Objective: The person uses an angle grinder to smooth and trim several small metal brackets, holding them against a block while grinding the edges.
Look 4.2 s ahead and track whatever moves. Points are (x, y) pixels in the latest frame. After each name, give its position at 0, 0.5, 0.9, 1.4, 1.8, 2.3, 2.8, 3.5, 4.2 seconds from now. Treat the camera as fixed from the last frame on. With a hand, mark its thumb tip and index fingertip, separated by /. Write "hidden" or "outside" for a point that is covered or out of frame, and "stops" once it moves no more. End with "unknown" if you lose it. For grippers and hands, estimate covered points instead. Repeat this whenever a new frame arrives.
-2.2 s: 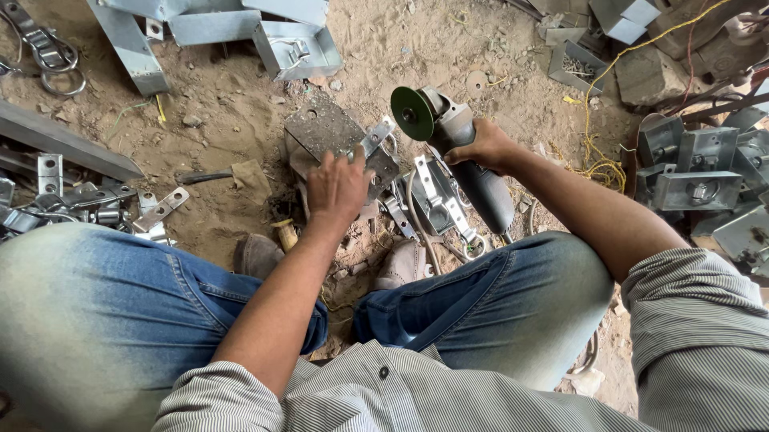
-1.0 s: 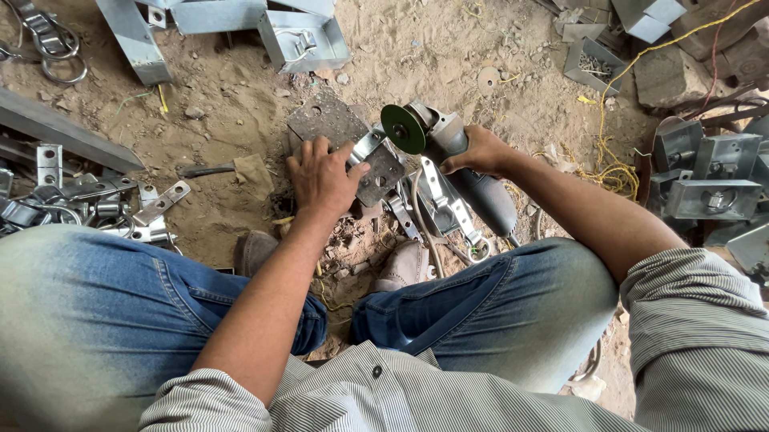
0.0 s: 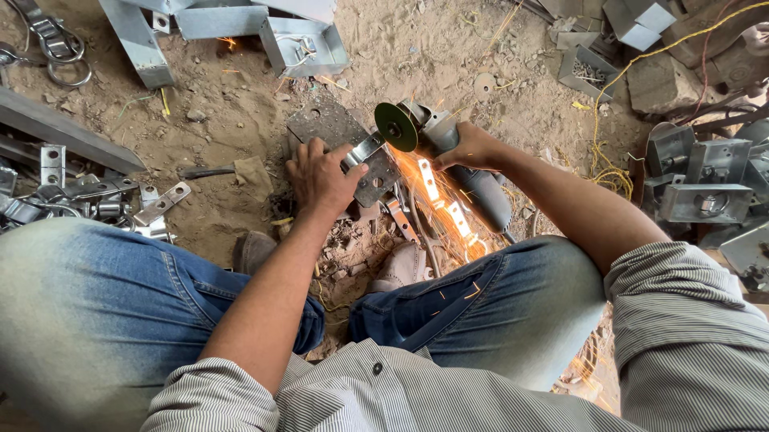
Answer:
right hand: (436, 168)/(449, 139) (437, 166)/(436, 142) (442, 170)/(454, 144) (445, 166)/(458, 145) (439, 162)/(459, 135) (440, 161)/(460, 137) (438, 163)/(453, 140) (450, 171)/(457, 149) (452, 168)/(453, 144)

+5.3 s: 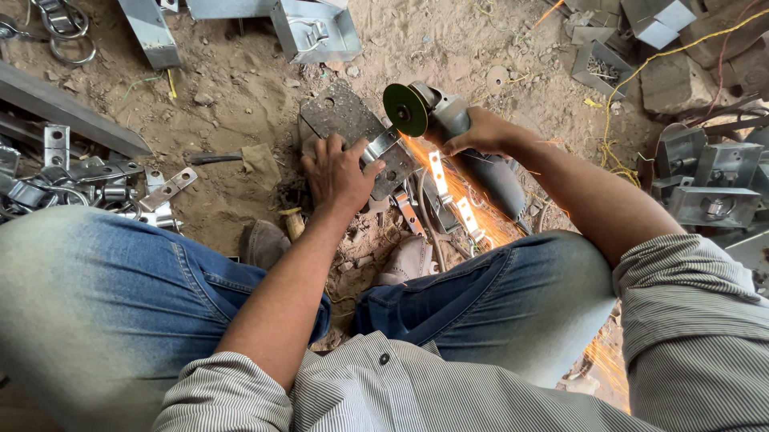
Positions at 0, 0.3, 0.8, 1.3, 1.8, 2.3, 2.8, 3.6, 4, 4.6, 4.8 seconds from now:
angle grinder with green disc: (460, 137) (473, 152) (493, 138) (561, 109) (616, 126) (589, 134) (612, 137) (636, 136) (639, 132) (627, 139) (620, 137)
metal bracket with ring: (377, 146) (378, 144) (381, 138) (365, 121) (78, 62) (34, 206) hidden hidden hidden hidden hidden
metal bracket with ring: (471, 222) (471, 222) (471, 222) (471, 222) (471, 222) (471, 222) (471, 222) (462, 204) (463, 191) (416, 94) (385, 108)
left hand: (383, 167)/(363, 144) (382, 168)/(363, 144) (382, 164)/(360, 139) (352, 101)/(348, 115) (68, 54)/(63, 57) (65, 212)/(41, 194) (232, 129)/(230, 87) (462, 204)/(447, 202) (470, 188)/(462, 192) (436, 63)/(423, 78) (395, 115)/(384, 89)
right hand: (450, 152)/(463, 128) (462, 166)/(476, 141) (489, 139)/(485, 132) (567, 109)/(542, 108) (633, 104)/(606, 102) (614, 101)/(602, 103) (624, 113)/(619, 118) (637, 121)/(644, 121) (635, 121)/(645, 119) (625, 123)/(630, 119) (615, 125)/(624, 118)

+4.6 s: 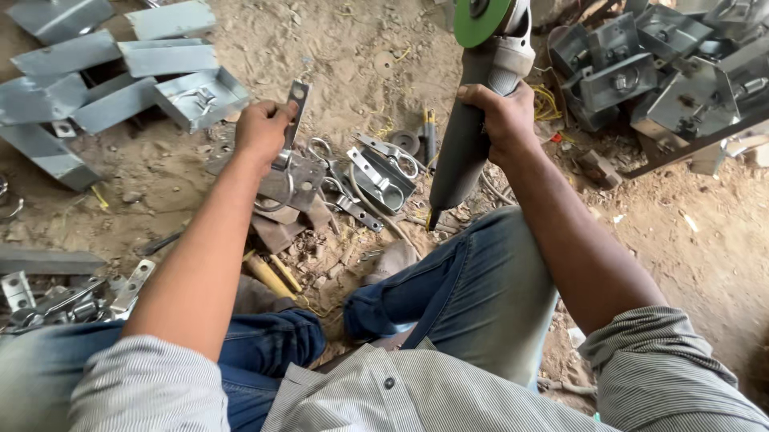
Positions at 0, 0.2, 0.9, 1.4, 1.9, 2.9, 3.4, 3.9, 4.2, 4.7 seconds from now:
angle grinder with green disc: (477, 102) (468, 104) (412, 93) (356, 135) (363, 142) (361, 145) (362, 144) (364, 142) stops
metal bracket with ring: (288, 138) (275, 158) (268, 162) (273, 162) (274, 165) (270, 169) (271, 166) (273, 164) stops
left hand: (296, 101)/(294, 118) (291, 158)/(271, 139) (280, 187)/(261, 166) (281, 183)/(268, 167) (284, 188)/(271, 170) (282, 189)/(267, 173) (283, 187)/(268, 171) (284, 184)/(269, 169) stops
right hand: (466, 91)/(473, 83) (457, 97)/(466, 85) (398, 109)/(412, 82) (350, 156)/(347, 127) (358, 160)/(358, 137) (357, 165)/(355, 140) (358, 163)/(359, 140) (358, 161)/(355, 136) (358, 160)/(355, 134) (364, 162)/(366, 132)

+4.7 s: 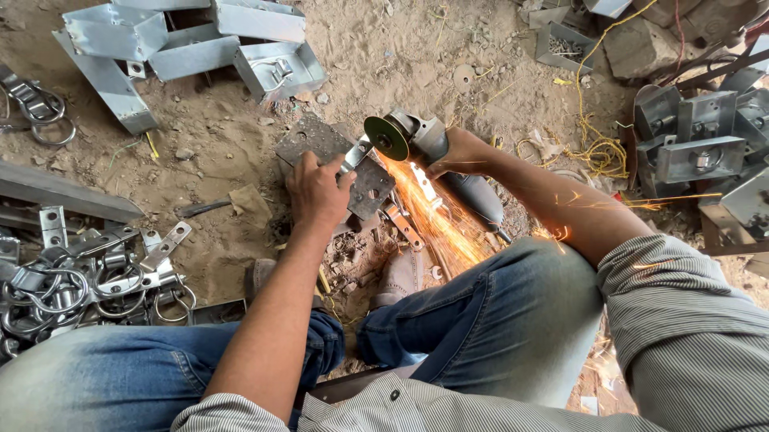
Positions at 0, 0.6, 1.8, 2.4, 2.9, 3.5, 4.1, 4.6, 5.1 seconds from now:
angle grinder with green disc: (440, 158) (441, 150) (433, 148) (435, 146) (434, 147) (428, 148) (445, 153) (443, 153) (455, 165)
right hand: (430, 176)/(438, 146) (433, 169)/(440, 140) (426, 167)/(436, 138) (427, 165)/(433, 137) (427, 166)/(437, 134) (426, 164)/(435, 137) (439, 173)/(437, 146) (434, 170)/(444, 142) (447, 179)/(460, 151)

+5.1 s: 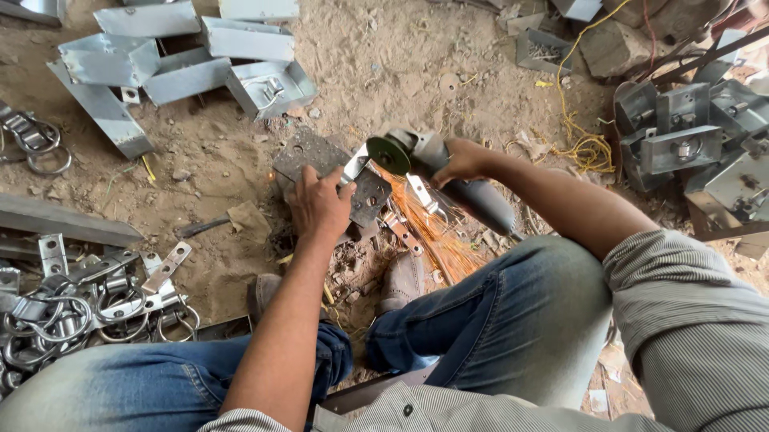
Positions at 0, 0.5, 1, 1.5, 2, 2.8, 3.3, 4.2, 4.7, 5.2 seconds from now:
angle grinder with green disc: (442, 172) (441, 161) (428, 167) (426, 165) (427, 163) (424, 168) stops
metal bracket with ring: (353, 167) (340, 164) (347, 169) (349, 172) (348, 171) (335, 177) stops
left hand: (353, 189)/(339, 172) (341, 189)/(323, 184) (333, 190)/(327, 197) (340, 191)/(332, 191) (342, 191)/(335, 191) (340, 201)/(318, 182) (338, 202)/(320, 183) (339, 199)/(324, 184) stops
right hand: (436, 186)/(447, 157) (434, 178)/(434, 154) (422, 183)/(424, 157) (421, 180)/(424, 156) (421, 179)/(428, 154) (417, 185)/(423, 156) (417, 188)/(423, 159) (414, 189)/(423, 160) (414, 185)/(420, 157) (415, 184)/(418, 155)

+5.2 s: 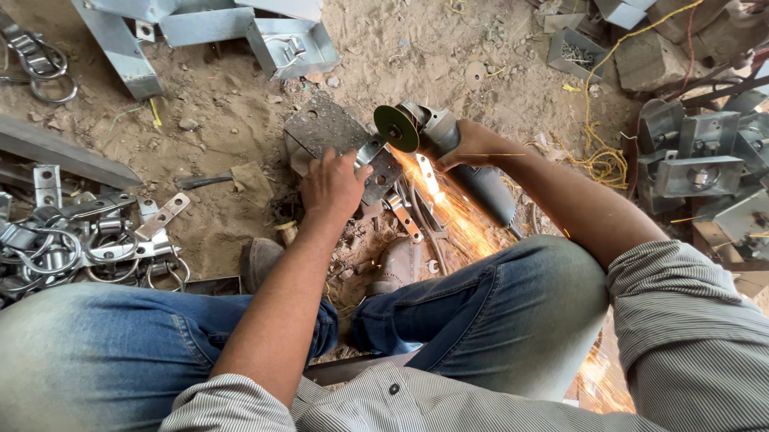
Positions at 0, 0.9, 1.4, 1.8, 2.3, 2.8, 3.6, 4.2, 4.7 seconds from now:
angle grinder with green disc: (452, 152) (447, 150) (442, 145) (442, 143) (446, 146) (457, 157) (454, 152) (451, 148) (509, 133)
left hand: (370, 172)/(355, 157) (370, 173)/(354, 157) (370, 173)/(354, 157) (370, 173)/(355, 157) (370, 174)/(355, 158) (370, 172)/(355, 157) (369, 171)/(354, 157) (373, 174)/(357, 159) (353, 179)/(349, 150)
right hand: (442, 168)/(449, 139) (437, 167)/(438, 143) (432, 162)/(441, 132) (433, 159)/(451, 126) (438, 161)/(450, 135) (449, 171)/(452, 143) (446, 170)/(453, 144) (442, 165)/(452, 136) (500, 143)/(514, 123)

